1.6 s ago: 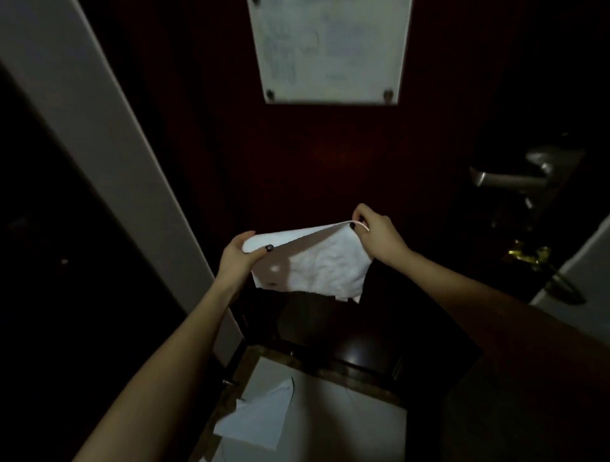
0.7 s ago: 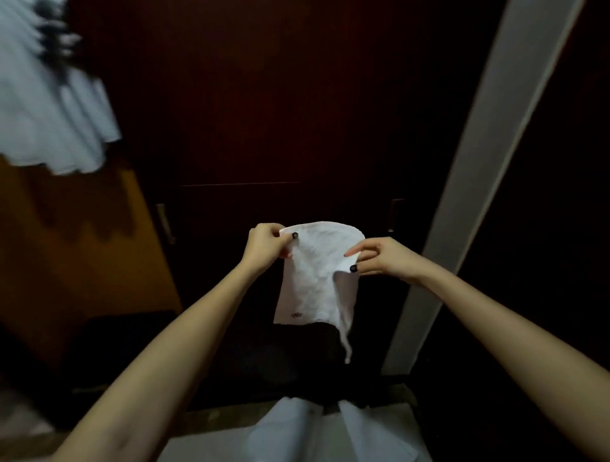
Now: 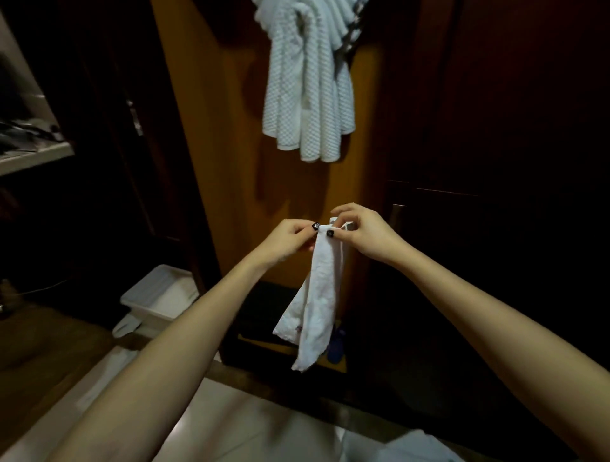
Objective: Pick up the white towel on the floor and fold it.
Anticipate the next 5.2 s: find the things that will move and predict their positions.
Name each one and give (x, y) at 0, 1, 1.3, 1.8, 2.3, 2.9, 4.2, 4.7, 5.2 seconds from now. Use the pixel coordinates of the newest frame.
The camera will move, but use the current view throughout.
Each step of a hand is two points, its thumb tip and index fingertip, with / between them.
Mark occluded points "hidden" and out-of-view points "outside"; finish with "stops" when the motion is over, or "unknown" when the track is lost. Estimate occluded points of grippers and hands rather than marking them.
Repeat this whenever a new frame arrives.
small white towel: (315, 295) (240, 208) (247, 202) (225, 231) (200, 222) (188, 223) (208, 225) (201, 227) (207, 220)
left hand: (318, 227)/(325, 240) (239, 173)/(243, 170) (232, 170)/(232, 168) (216, 200)/(219, 198) (197, 191)/(195, 190) (203, 202)/(206, 200) (215, 203)/(211, 199) (218, 200)/(216, 199) (217, 193)/(208, 182)
right hand: (329, 231)/(333, 236) (250, 174)/(259, 181) (266, 177)/(274, 183) (246, 208)/(247, 215) (242, 202)/(239, 203) (222, 190)/(217, 191) (224, 206)/(225, 211) (224, 201)/(224, 206) (228, 192)/(231, 197)

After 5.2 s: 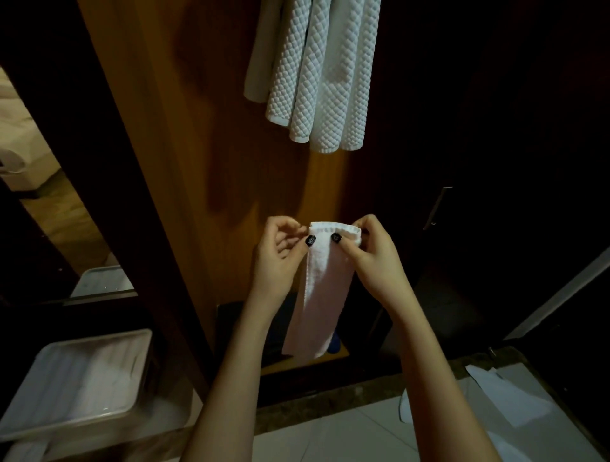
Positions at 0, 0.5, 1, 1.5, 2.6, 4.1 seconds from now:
small white towel: (321, 289) (332, 252) (332, 230) (322, 215) (352, 233) outside
left hand: (309, 239)/(302, 227) (307, 284)/(298, 287) (301, 268)/(300, 268) (294, 271)/(292, 278) (314, 280)/(309, 286) outside
right hand: (335, 235)/(348, 241) (353, 194)/(363, 202) (351, 167)/(361, 171) (342, 147)/(350, 150) (390, 163)/(398, 166) outside

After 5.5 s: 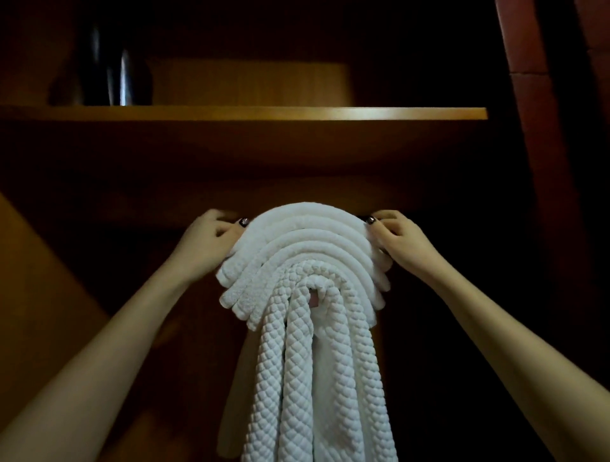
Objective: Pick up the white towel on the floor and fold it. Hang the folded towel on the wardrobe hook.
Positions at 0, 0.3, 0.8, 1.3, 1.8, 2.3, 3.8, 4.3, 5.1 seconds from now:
small white towel: (305, 211) (308, 216) (301, 224) hidden hidden hidden hidden hidden hidden
left hand: (243, 220)/(243, 246) (278, 246)/(273, 226) (388, 399)/(375, 353) unknown
right hand: (368, 219)/(367, 242) (353, 239)/(348, 234) (447, 415)/(454, 371) unknown

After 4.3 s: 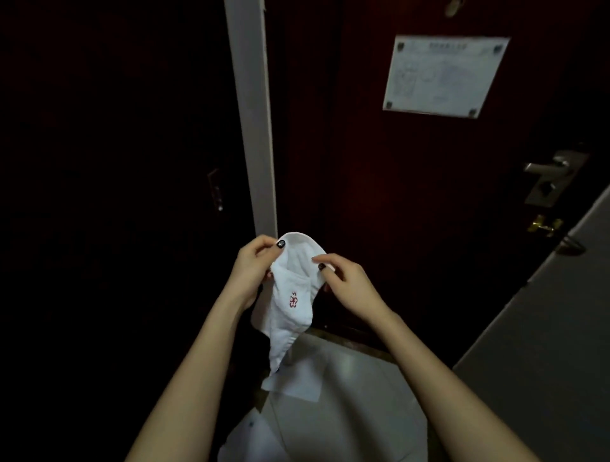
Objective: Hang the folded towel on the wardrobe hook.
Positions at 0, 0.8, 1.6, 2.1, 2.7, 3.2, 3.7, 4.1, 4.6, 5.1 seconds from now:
white towel with red flower emblem: (290, 293) outside hidden hidden hidden hidden hidden hidden hidden hidden
left hand: (281, 246)/(283, 252) outside unknown
right hand: (325, 269)/(312, 262) outside unknown

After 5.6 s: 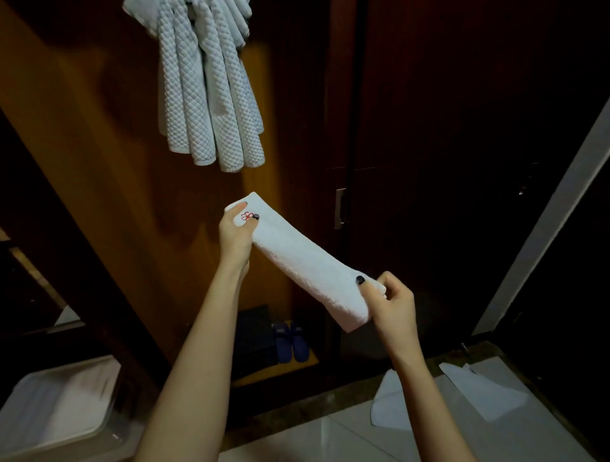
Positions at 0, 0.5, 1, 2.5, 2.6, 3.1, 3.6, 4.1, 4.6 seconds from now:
white towel with red flower emblem: (305, 264) (301, 254) (283, 242) (212, 51) (199, 23) outside outside stops
left hand: (254, 219)/(246, 203) (277, 190)/(277, 174) (260, 176)/(262, 159) (127, 53)/(125, 29) (117, 28)/(114, 1) outside outside outside outside
right hand: (360, 281)/(370, 298) (330, 318)/(321, 323) (313, 304)/(306, 310) (298, 53)/(283, 40) (282, 26)/(270, 8) outside outside outside outside

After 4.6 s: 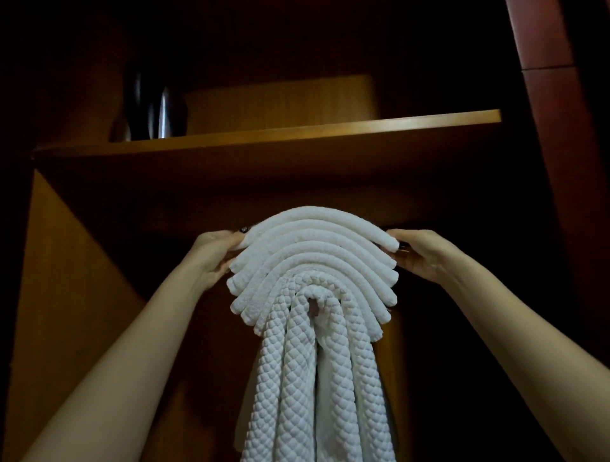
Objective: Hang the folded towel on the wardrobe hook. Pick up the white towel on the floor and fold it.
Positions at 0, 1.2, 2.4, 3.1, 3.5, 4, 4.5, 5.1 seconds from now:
left hand: (246, 237)/(248, 239) (290, 225)/(285, 222) unknown
right hand: (381, 239)/(378, 241) (330, 220)/(331, 223) unknown

